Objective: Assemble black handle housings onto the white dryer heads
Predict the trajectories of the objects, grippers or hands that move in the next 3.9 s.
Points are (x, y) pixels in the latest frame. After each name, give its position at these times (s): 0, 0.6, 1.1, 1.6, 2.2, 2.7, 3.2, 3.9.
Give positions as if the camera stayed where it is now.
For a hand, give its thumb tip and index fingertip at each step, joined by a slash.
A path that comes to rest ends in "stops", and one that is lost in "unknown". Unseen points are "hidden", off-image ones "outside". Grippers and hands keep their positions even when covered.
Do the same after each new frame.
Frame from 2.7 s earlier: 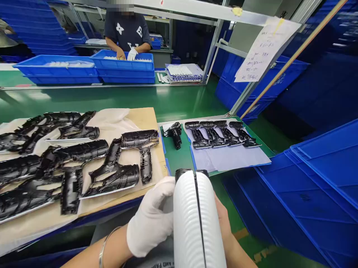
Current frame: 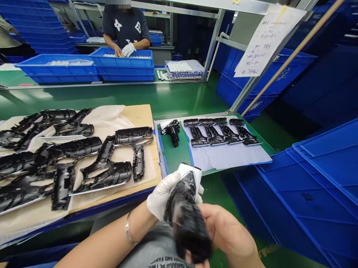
black and white dryer housing half: (179, 205) (180, 207) (193, 194) (195, 189) (196, 193) (197, 195) (196, 190) (195, 199)
black and white dryer housing half: (193, 203) (193, 199) (199, 183) (199, 178) (199, 172) (199, 173) (198, 176) (195, 179)
left hand: (180, 169)/(200, 190) (181, 180)/(193, 192) (192, 210)/(186, 168) (186, 212)/(180, 168) (184, 223)/(178, 170) (186, 227)/(181, 168) (187, 212)/(180, 165) (185, 218)/(180, 170)

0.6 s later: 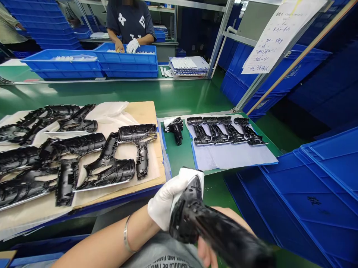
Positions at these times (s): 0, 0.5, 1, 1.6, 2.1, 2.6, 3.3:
black and white dryer housing half: (186, 208) (199, 195) (201, 190) (202, 194) (203, 197) (202, 191) (201, 200)
black and white dryer housing half: (199, 201) (205, 184) (205, 179) (205, 173) (206, 174) (204, 176) (201, 180)
left hand: (187, 181)/(199, 193) (198, 213)/(192, 168) (192, 214)/(186, 168) (191, 227)/(184, 170) (193, 231)/(188, 168) (194, 215)/(186, 165) (192, 221)/(186, 170)

